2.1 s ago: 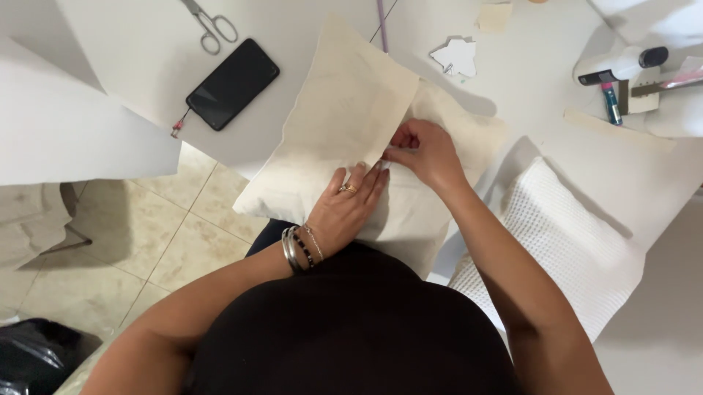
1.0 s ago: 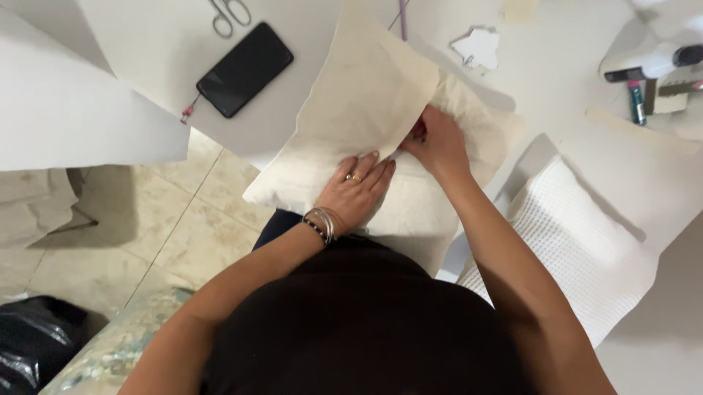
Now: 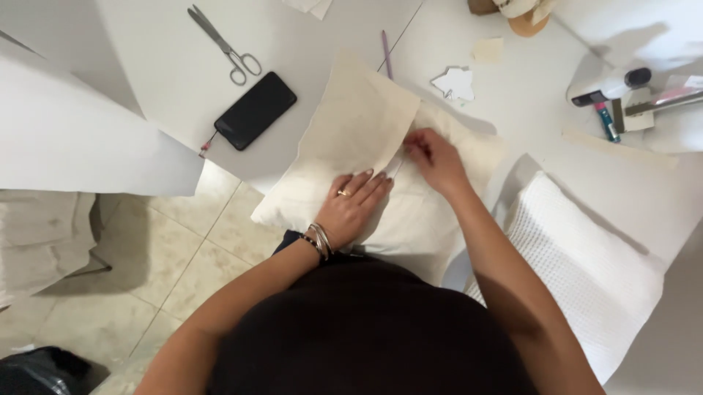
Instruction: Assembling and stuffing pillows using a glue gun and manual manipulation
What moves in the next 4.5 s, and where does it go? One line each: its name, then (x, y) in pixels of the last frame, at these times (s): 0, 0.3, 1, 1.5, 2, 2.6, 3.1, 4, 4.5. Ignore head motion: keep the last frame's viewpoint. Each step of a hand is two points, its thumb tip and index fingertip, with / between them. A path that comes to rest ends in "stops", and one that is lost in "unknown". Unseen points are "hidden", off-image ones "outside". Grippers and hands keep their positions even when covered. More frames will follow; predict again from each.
small white velcro strip: (393, 167) (395, 169) (395, 165) (393, 166) (393, 165) (396, 162) (398, 161) (401, 161) (480, 132)
left hand: (376, 199)/(389, 183) (375, 197)/(375, 186) (374, 191)/(372, 185) (389, 182)/(391, 186) (384, 182)/(387, 185) (386, 192)/(391, 185) (395, 207)/(398, 182) (396, 206)/(399, 180) (418, 200)/(423, 168)
right hand: (410, 147)/(409, 139) (410, 171)/(410, 163) (397, 178)/(397, 175) (398, 176)/(398, 174) (397, 174)/(398, 172) (399, 173)/(400, 169) (399, 174)/(396, 169) (414, 153)/(416, 149) (490, 132)/(491, 138)

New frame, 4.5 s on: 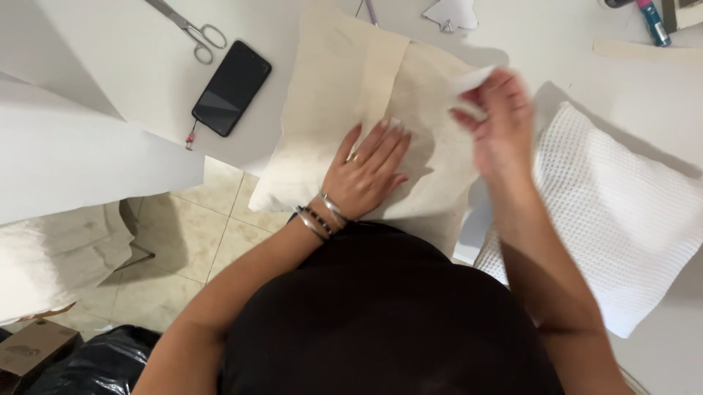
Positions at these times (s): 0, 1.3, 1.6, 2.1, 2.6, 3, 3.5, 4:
cream fabric pillow: (379, 132) (378, 132) (379, 130) (389, 134) (387, 140) stops
left hand: (409, 172)/(410, 136) (350, 131)/(346, 118) (357, 140)/(349, 134) (395, 147)/(390, 150) (394, 156)/(385, 154) (390, 152)/(377, 156) (398, 190)/(394, 184) (392, 212)/(383, 200)
right hand: (484, 79)/(487, 86) (376, 128)/(380, 123) (542, 47)/(501, 81) (389, 166)/(395, 121) (402, 85)/(401, 115) (419, 55)/(432, 75) (428, 54)/(429, 75) (420, 57)/(431, 76)

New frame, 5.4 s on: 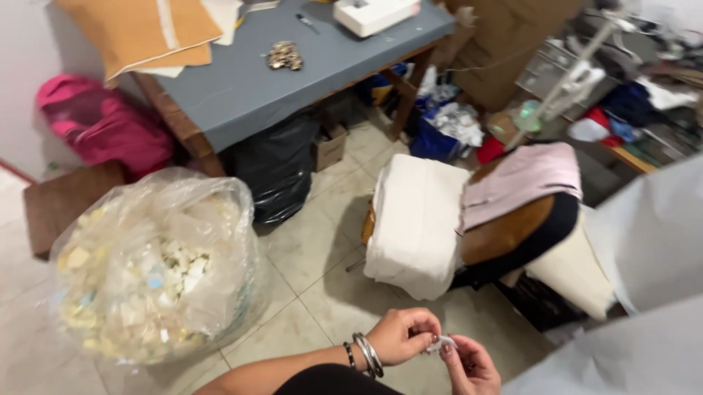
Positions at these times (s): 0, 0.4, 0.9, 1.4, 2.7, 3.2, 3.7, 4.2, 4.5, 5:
small white velcro strip: (440, 343) (410, 255) (353, 118) (399, 73) (550, 9) outside outside outside stops
left hand: (433, 336)/(438, 336) (412, 267)/(410, 243) (344, 110)/(348, 112) (395, 71)/(398, 74) (545, 7)/(550, 10) outside outside outside stops
right hand: (444, 346)/(450, 338) (420, 259)/(420, 257) (356, 125)/(354, 125) (402, 75)/(402, 79) (599, 4)/(617, 9) outside outside outside stops

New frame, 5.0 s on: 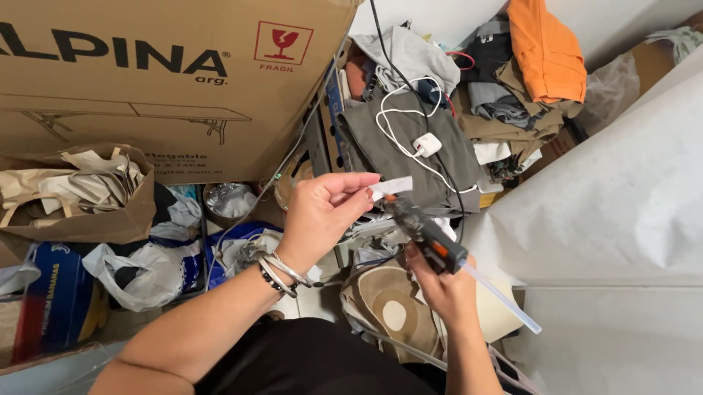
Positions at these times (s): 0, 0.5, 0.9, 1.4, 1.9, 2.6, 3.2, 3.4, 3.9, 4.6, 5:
small white velcro strip: (391, 188) (390, 186) (394, 192) (400, 194) (400, 195) (400, 190) (339, 151) (308, 157) (387, 179) outside outside
black hot glue gun: (427, 234) (431, 232) (418, 241) (424, 237) (452, 229) (456, 222) (429, 170) (378, 89) (373, 85) hidden hidden
left hand: (369, 194)/(376, 175) (369, 195)/(375, 175) (370, 197)/(377, 176) (373, 203)/(382, 178) (382, 208)/(387, 185) (379, 199)/(385, 179) (321, 163)/(322, 142) (291, 169)/(291, 148) (368, 183)/(362, 168) outside outside
right hand: (408, 244)/(410, 257) (414, 240)/(419, 257) (402, 248)/(410, 262) (404, 243)/(413, 263) (427, 232)/(434, 261) (433, 230)/(440, 244) (412, 190)/(423, 177) (383, 122)/(391, 92) (425, 161)/(428, 147) outside outside

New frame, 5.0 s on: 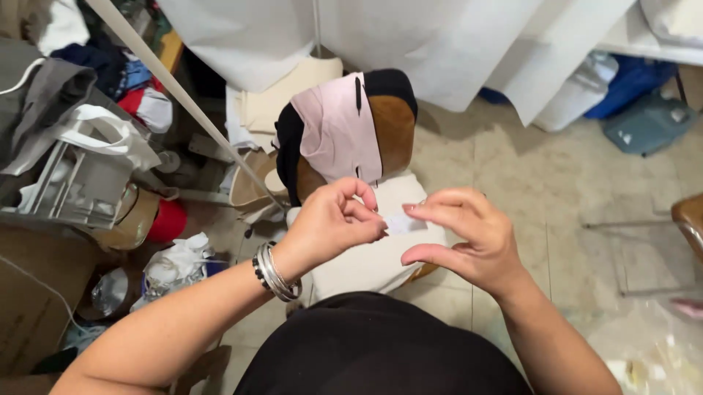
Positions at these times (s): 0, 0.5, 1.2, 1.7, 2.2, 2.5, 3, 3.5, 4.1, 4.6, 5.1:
cream fabric pillow: (676, 16) (676, 16) (676, 16) (676, 16) (676, 16) (676, 16) (687, 15) (674, 22) (696, 5) (696, 5) (688, 7)
small white velcro strip: (402, 223) (430, 229) outside outside outside outside outside outside outside outside outside
left hand: (382, 231)/(377, 208) (407, 239)/(404, 219) (593, 178)/(588, 170) (571, 150)/(566, 148) outside/(699, 5) outside outside outside outside outside outside
right hand: (403, 253)/(413, 212) (469, 231)/(458, 236) outside outside outside outside outside outside outside outside outside

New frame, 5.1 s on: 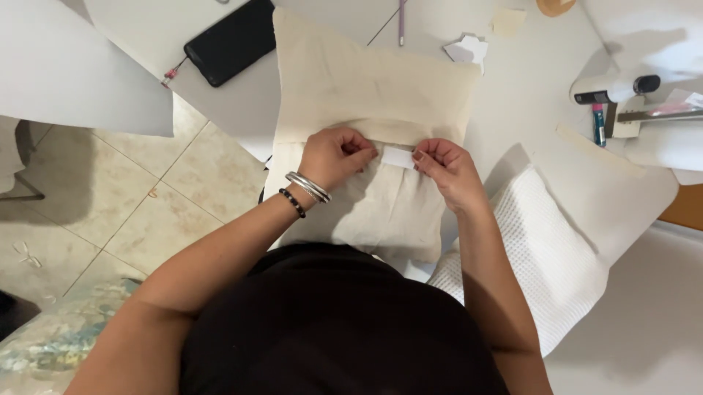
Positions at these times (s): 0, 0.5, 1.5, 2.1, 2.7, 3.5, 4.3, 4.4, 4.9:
small white velcro strip: (398, 158) (414, 164) (416, 202) (411, 201) (406, 165) (394, 155) (395, 156) (394, 154) (404, 158)
left hand: (373, 155)/(370, 150) (388, 160)/(385, 156) (398, 170)/(397, 188) (392, 194)/(393, 193) (387, 158)/(388, 157) (378, 154)/(374, 153) (377, 152)/(367, 147) (377, 154)/(368, 146) (390, 117)/(411, 104)
right hand: (415, 154)/(417, 149) (432, 161)/(434, 157) (424, 218)/(427, 221) (420, 215)/(424, 217) (433, 166)/(425, 164) (408, 165)/(407, 162) (417, 168)/(424, 168) (432, 170)/(441, 165) (436, 138)/(432, 121)

